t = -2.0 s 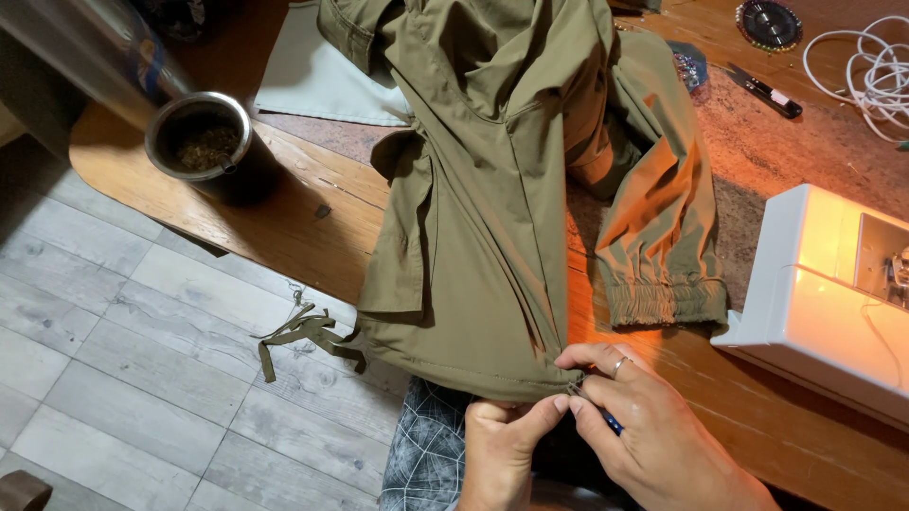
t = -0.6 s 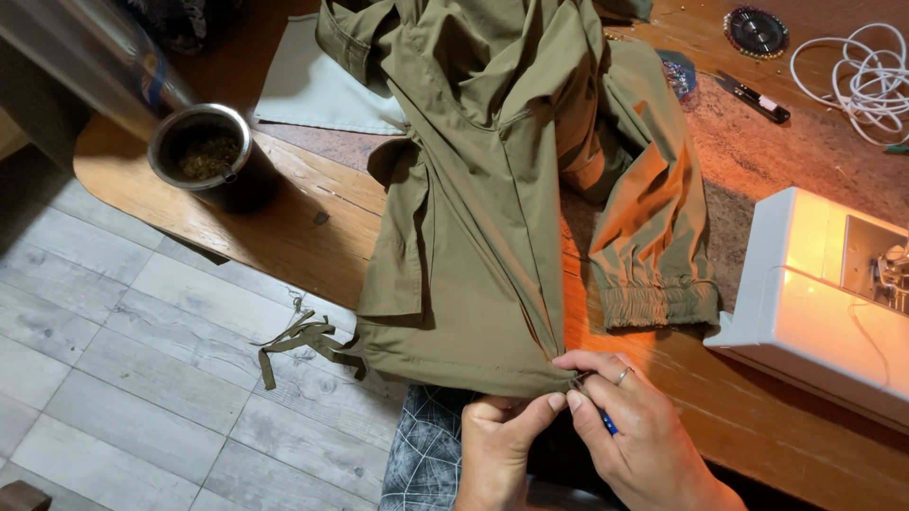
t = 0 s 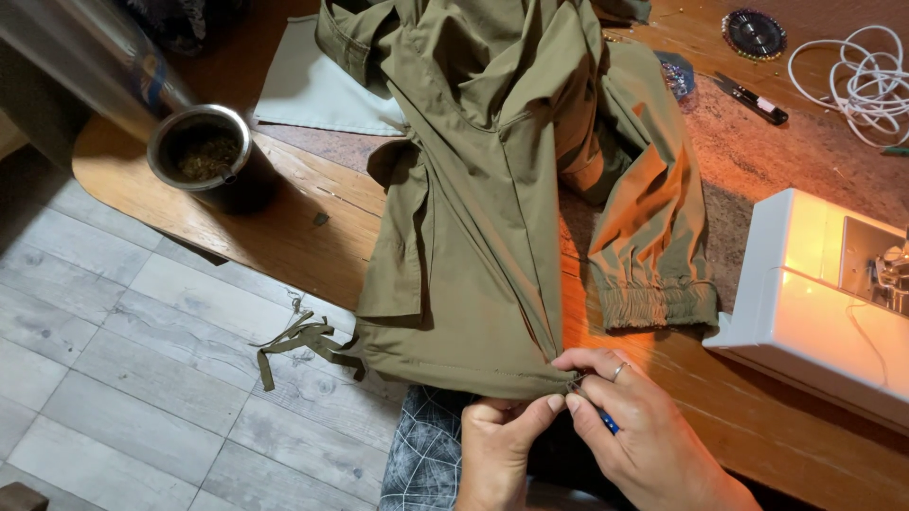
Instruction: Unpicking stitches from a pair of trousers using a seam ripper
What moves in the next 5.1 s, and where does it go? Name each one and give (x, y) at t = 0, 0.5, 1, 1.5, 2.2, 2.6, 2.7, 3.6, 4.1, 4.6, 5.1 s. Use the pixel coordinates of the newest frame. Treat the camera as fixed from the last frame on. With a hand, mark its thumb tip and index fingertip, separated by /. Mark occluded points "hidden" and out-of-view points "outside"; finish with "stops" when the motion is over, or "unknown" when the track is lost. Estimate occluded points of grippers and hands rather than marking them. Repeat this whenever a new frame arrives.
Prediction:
right hand: (571, 399)/(573, 411) (580, 390)/(570, 381) (564, 402)/(568, 414) (563, 400)/(566, 411) (565, 399)/(564, 404) (562, 398)/(562, 409) (563, 398)/(561, 408) (570, 398)/(574, 411) (568, 401)/(577, 419) (577, 394)/(570, 392) (563, 399)/(568, 417)

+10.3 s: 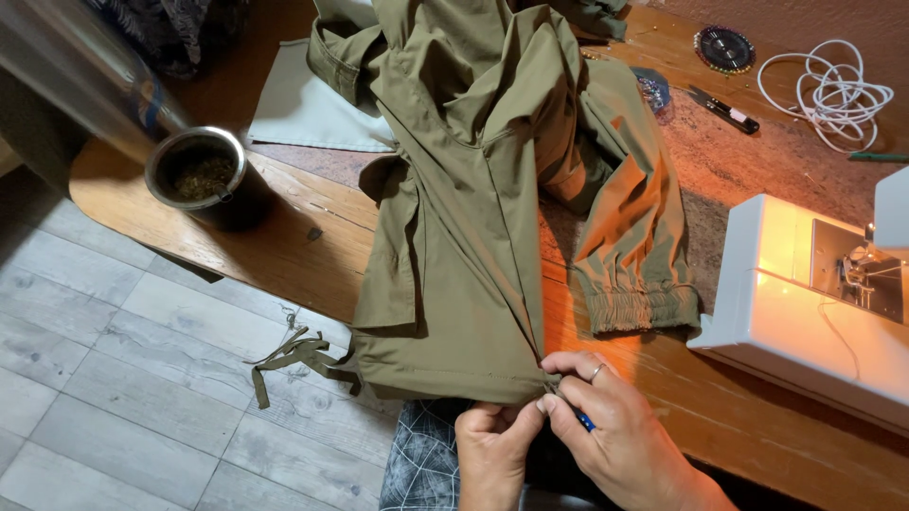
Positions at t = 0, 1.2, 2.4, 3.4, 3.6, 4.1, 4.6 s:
blue-handled seam ripper: (577, 413) (555, 399) (609, 397) (593, 406) (592, 405) (594, 406) (607, 407)
right hand: (549, 400)/(559, 415) (538, 394)/(575, 403) (573, 386)/(545, 368) (562, 391)/(552, 403) (560, 391)/(548, 401) (561, 390)/(554, 403) (576, 393)/(568, 407)

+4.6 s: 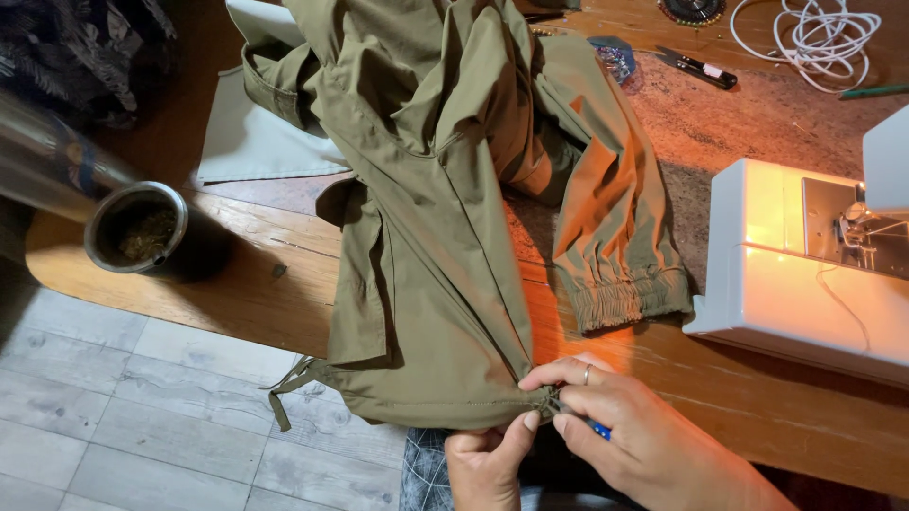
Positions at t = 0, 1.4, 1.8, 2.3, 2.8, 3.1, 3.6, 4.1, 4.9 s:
blue-handled seam ripper: (591, 424) (584, 420) (586, 420) (584, 421) (583, 421) (583, 421) (584, 421) (585, 419) (556, 401)
right hand: (555, 414)/(551, 428) (553, 410)/(558, 432) (555, 413)/(561, 433) (555, 414)/(551, 430) (549, 413)/(551, 430) (548, 409)/(558, 431) (551, 413)/(552, 431) (551, 408)/(553, 426) (550, 416)/(585, 400)

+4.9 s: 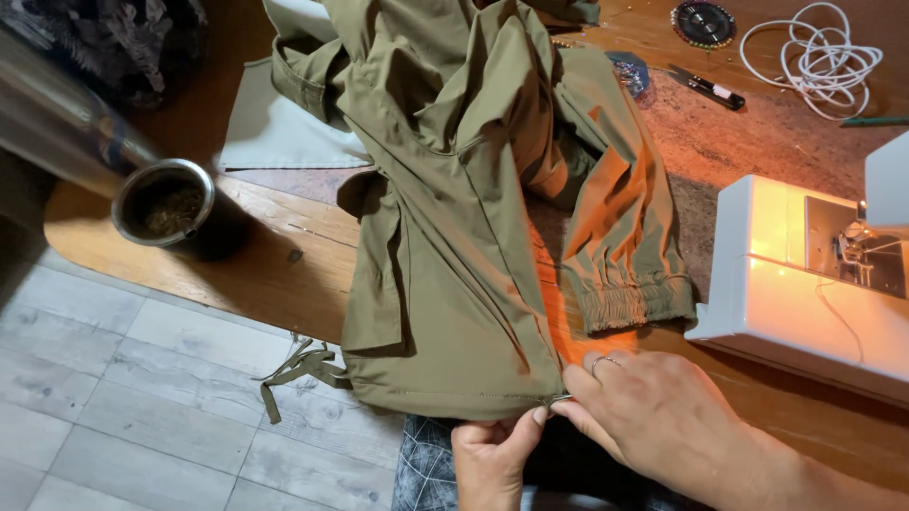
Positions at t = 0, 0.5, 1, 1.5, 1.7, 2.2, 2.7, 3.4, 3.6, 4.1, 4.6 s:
blue-handled seam ripper: (564, 397) (561, 397) (580, 453) (606, 401) (600, 402) (633, 353) (581, 412) (646, 351) (633, 370) (598, 419) (598, 418)
right hand: (557, 411)/(592, 398) (559, 410)/(588, 397) (569, 472)/(601, 442) (574, 421)/(576, 392) (566, 406)/(576, 399) (603, 345)/(609, 344) (569, 405)/(566, 391) (605, 349)/(611, 335) (612, 385)/(608, 411) (568, 416)/(586, 445) (568, 413)/(581, 442)

